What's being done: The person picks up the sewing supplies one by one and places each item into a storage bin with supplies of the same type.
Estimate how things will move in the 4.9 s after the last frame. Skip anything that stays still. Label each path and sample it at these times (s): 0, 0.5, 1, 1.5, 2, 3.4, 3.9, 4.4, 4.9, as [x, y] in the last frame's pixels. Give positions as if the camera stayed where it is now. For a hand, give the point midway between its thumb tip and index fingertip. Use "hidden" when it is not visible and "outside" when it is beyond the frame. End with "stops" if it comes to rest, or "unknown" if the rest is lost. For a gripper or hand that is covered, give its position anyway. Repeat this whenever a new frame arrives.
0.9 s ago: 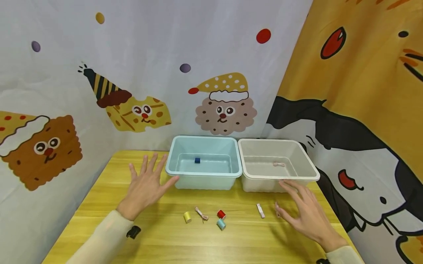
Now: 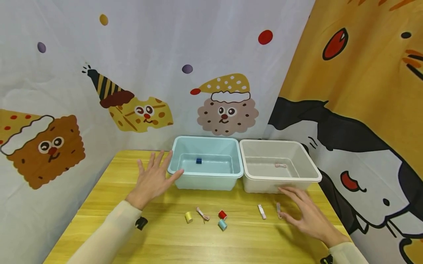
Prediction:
small pink-and-white ribbon bundle: [279, 210] [279, 210] [279, 210] [279, 210] [279, 210] [276, 210] [272, 206] [269, 203] [266, 200]
right hand: [281, 203] [282, 204] [282, 207] [281, 209] [279, 211] [275, 211] [271, 207] [268, 204] [265, 202]

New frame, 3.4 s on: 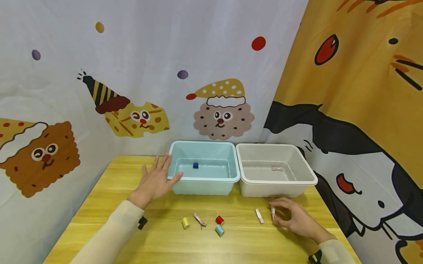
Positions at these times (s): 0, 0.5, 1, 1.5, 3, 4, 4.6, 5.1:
small pink-and-white ribbon bundle: [273, 213] [268, 210] [265, 206] [262, 204] [261, 175] [257, 155] [253, 150] [251, 153]
right hand: [272, 214] [268, 211] [265, 207] [262, 205] [260, 176] [256, 153] [253, 150] [251, 150]

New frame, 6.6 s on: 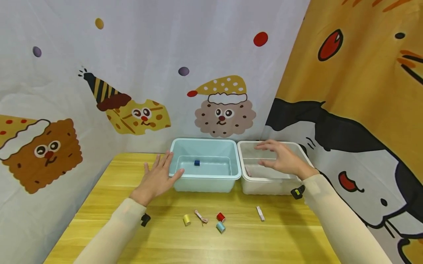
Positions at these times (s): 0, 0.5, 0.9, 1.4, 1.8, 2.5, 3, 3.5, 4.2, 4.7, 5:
right hand: [258, 156] [260, 167] [260, 179] [261, 194] [262, 202] [260, 209] [260, 211] [260, 214] stops

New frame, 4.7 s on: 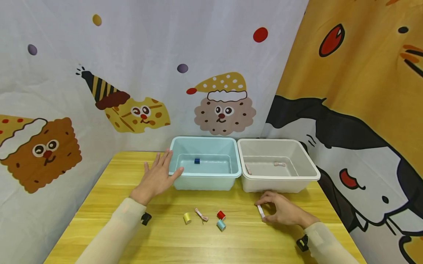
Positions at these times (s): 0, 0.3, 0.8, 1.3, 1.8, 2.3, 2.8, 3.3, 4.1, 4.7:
small white ribbon bundle: [261, 211] [261, 211] [262, 210] [262, 209] [262, 206] [262, 203] [262, 201] [262, 198] [263, 186] [261, 171]
right hand: [260, 214] [260, 213] [260, 212] [261, 210] [261, 207] [261, 205] [261, 203] [261, 200] [261, 188] [260, 173]

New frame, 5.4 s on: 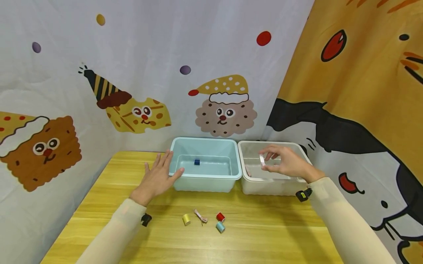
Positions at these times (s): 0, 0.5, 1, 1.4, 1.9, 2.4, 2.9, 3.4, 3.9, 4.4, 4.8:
small white ribbon bundle: [262, 160] [263, 154] [262, 150] [261, 147] [262, 146] [256, 172] stops
right hand: [261, 162] [262, 156] [261, 151] [261, 148] [261, 147] [262, 149] [263, 150] [265, 152] [263, 158] [257, 171] [252, 182]

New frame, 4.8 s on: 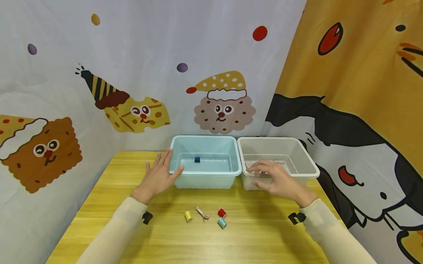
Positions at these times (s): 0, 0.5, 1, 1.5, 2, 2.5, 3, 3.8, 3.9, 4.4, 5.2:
red thread spool: [222, 213] [222, 213] [222, 213] [222, 213] [222, 213] [222, 213] [222, 213] [221, 212] [221, 212] [222, 208] [221, 201]
right hand: [252, 178] [244, 188] [236, 197] [230, 204] [225, 208] [222, 213] [221, 214] [221, 215] [221, 215] [222, 210] [221, 204]

